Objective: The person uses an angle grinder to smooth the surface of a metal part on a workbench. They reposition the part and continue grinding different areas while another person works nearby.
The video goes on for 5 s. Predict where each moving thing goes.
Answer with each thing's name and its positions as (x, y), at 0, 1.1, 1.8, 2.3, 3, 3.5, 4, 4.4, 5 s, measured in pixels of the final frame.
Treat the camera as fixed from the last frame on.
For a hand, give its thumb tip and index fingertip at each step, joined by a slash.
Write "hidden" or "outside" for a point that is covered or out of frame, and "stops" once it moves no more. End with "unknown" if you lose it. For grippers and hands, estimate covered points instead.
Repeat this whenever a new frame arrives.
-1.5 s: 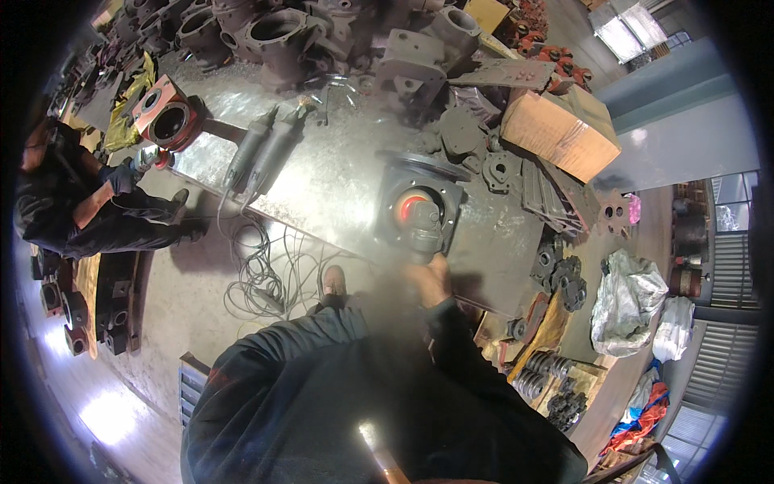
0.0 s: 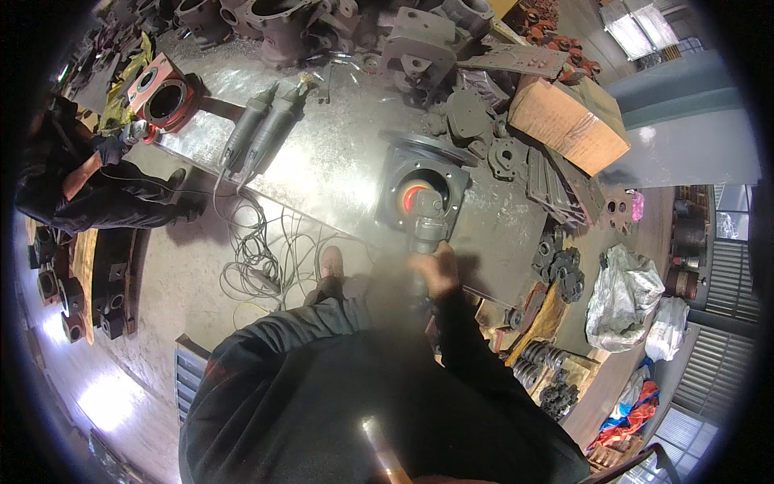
angle grinder with red disc: (424, 242) (424, 243) (428, 236) (426, 223) stops
left hand: (417, 301)/(423, 295) (408, 298)/(416, 294) (422, 286)/(429, 282) (412, 277)/(416, 280) (416, 296)/(412, 289) (401, 263)/(418, 264) (400, 267)/(412, 268) (395, 267)/(408, 269) (404, 288)/(411, 283)
right hand: (419, 258)/(421, 247) (412, 264)/(418, 247) (407, 257)/(409, 245) (408, 241)/(414, 228) (409, 250)/(412, 238) (405, 252)/(411, 238) (405, 251)/(407, 238) stops

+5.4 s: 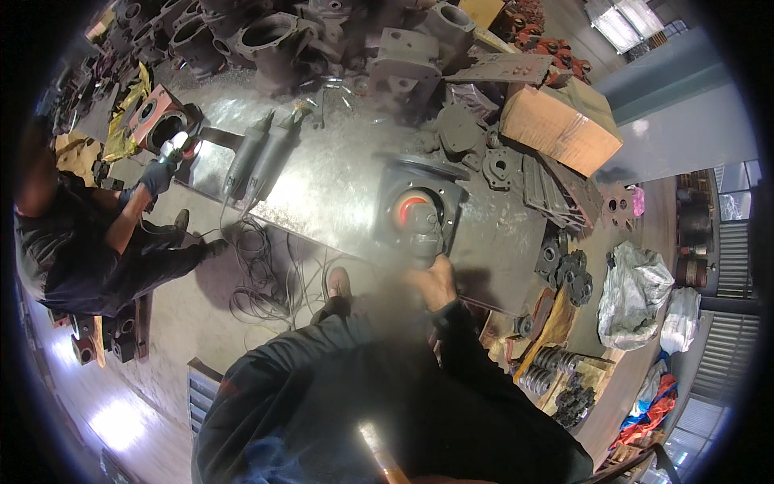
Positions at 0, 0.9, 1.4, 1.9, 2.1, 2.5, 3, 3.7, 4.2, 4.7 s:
angle grinder with red disc: (422, 247) (423, 249) (424, 255) (421, 251) (422, 252) (423, 254) (424, 257) (423, 252) (431, 257) (452, 262)
left hand: (412, 303)/(413, 297) (418, 294)/(420, 290) (423, 310)/(424, 307) (423, 310)/(421, 304) (423, 307)/(424, 303) (421, 314)/(424, 309) (417, 318)/(422, 313) (418, 317)/(418, 313) (424, 320)/(424, 316) (433, 325)/(433, 321)
right hand: (406, 273)/(406, 261) (408, 270)/(412, 262) (410, 279)/(414, 267) (412, 277)/(414, 263) (413, 276)/(415, 261) (412, 275)/(416, 261) (414, 282)/(421, 262) (412, 271)/(416, 257) (415, 283)/(416, 276) (438, 296)/(436, 284)

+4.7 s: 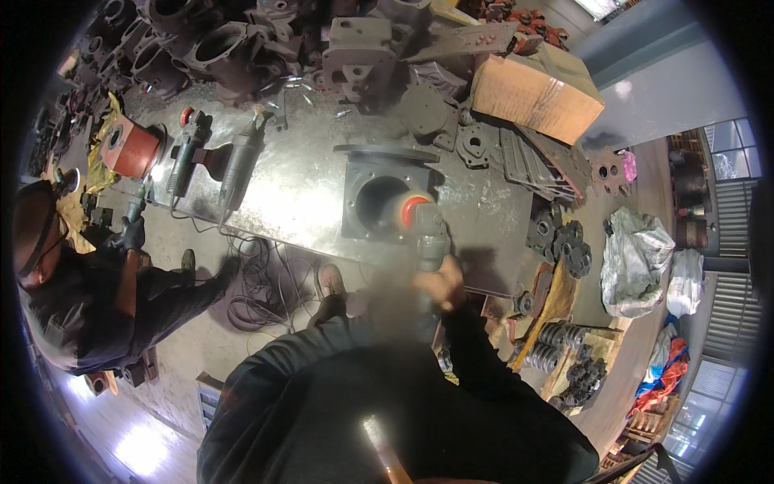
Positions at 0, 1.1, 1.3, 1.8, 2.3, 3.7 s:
angle grinder with red disc: (429, 250) (386, 254) (385, 263) (387, 277) (432, 272) (410, 242)
left hand: (419, 318)/(419, 313) (410, 312)/(410, 305) (417, 318)/(416, 310) (425, 328)/(424, 321) (438, 329)/(436, 322) (425, 321)/(425, 310)
right hand: (416, 288)/(413, 276) (392, 286)/(382, 260) (389, 293)/(379, 251) (388, 308)/(380, 260) (432, 319)/(433, 312) (405, 261)/(408, 255)

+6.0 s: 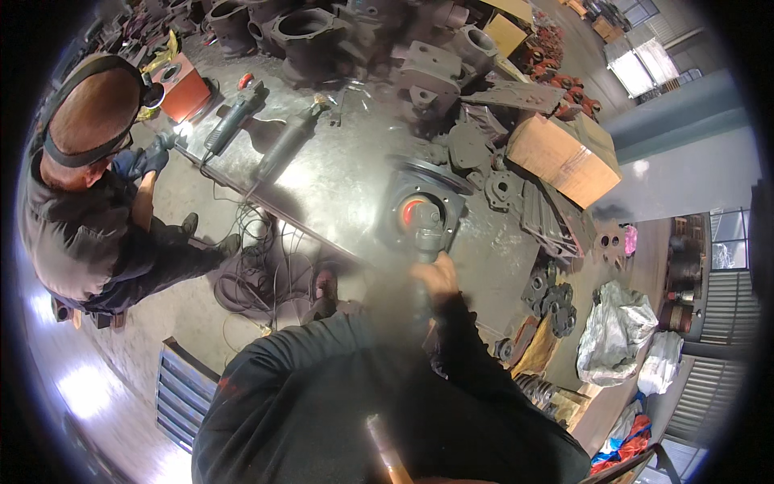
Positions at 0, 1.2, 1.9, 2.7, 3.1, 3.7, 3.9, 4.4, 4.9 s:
angle grinder with red disc: (426, 247) (423, 248) (427, 252) (418, 254) (417, 253) (414, 256) (415, 258) (421, 260) (462, 271)
left hand: (429, 312)/(427, 300) (415, 311)/(413, 303) (418, 315)/(420, 307) (384, 321)/(398, 310) (356, 300)/(389, 315) (373, 315)/(386, 310) (385, 328)/(392, 317) (403, 329)/(405, 318) (396, 328)/(410, 311)
right hand: (416, 273)/(415, 265) (412, 271)/(411, 263) (413, 276)/(412, 265) (403, 275)/(408, 257) (404, 274)/(414, 256) (403, 277)/(412, 265) (400, 281)/(409, 266) (407, 287)/(417, 268) (443, 287)/(450, 277)

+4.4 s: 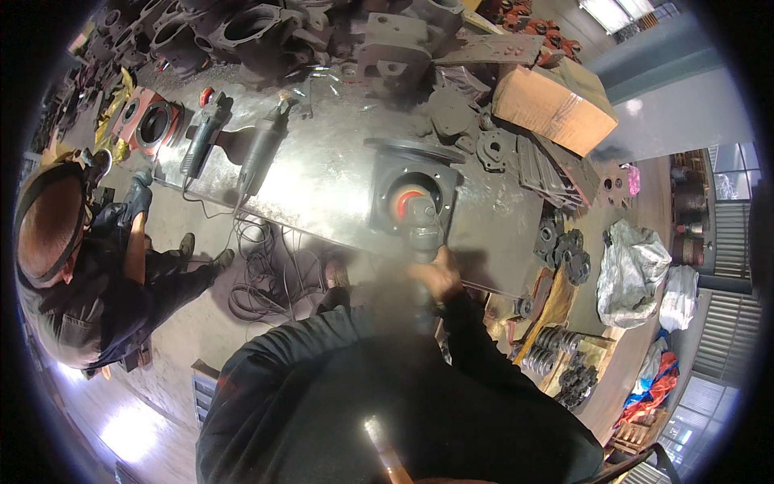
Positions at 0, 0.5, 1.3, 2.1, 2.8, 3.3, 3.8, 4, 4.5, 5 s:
angle grinder with red disc: (423, 241) (467, 245) (489, 273) (466, 270) (465, 269) (472, 262) (488, 304) (497, 304) (514, 276) (508, 270)
gray flanged metal housing: (414, 194) (414, 194) (414, 194) (414, 194) (414, 194) (415, 193) (413, 196) (417, 187) (401, 182) (400, 201)
left hand: (418, 313)/(418, 301) (410, 315)/(420, 296) (339, 255)/(339, 264) (336, 270)/(343, 266) (312, 244)/(320, 244) (400, 131)/(405, 129) (432, 168)/(427, 172) (434, 163)/(434, 164) (403, 253)/(409, 211) (427, 289)/(438, 243)
right hand: (413, 271)/(420, 251) (450, 264)/(456, 252) (472, 283)/(477, 274) (454, 289)/(453, 275) (458, 291)/(455, 269) (457, 284)/(460, 266) (466, 306)/(473, 305) (475, 310)/(480, 306) (498, 281)/(504, 274) (493, 288)/(499, 271)

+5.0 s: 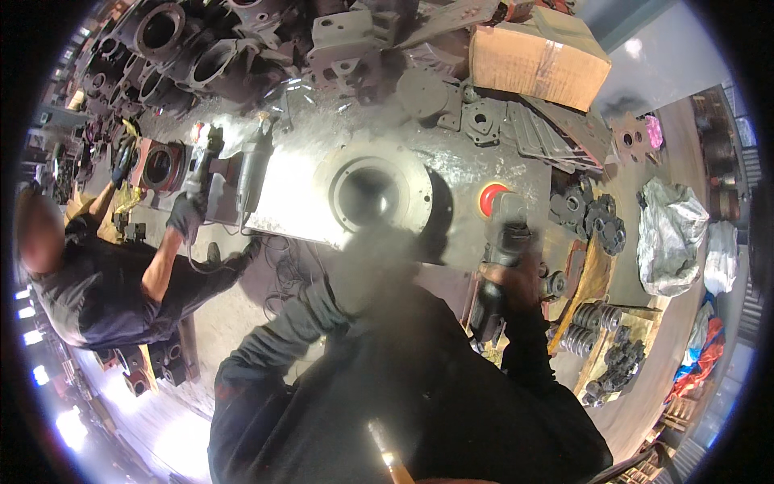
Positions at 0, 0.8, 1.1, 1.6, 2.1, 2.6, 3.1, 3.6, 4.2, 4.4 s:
angle grinder with red disc: (505, 252) (446, 274) (445, 277) (434, 282) (426, 283) (426, 286) (407, 281) (390, 280) (396, 276) (422, 269)
left hand: (408, 282)/(411, 234) (433, 320)/(444, 297) (429, 324)/(443, 307) (423, 316)/(443, 311) (406, 310)/(425, 309) (402, 308)/(418, 310) unknown
right hand: (489, 274)/(496, 254) (440, 293)/(439, 269) (442, 293)/(447, 271) (437, 296)/(439, 273) (430, 292)/(429, 274) (425, 295)/(426, 280) (397, 307)/(394, 283) (384, 306)/(382, 282) (392, 304)/(390, 279) (413, 295)/(417, 272)

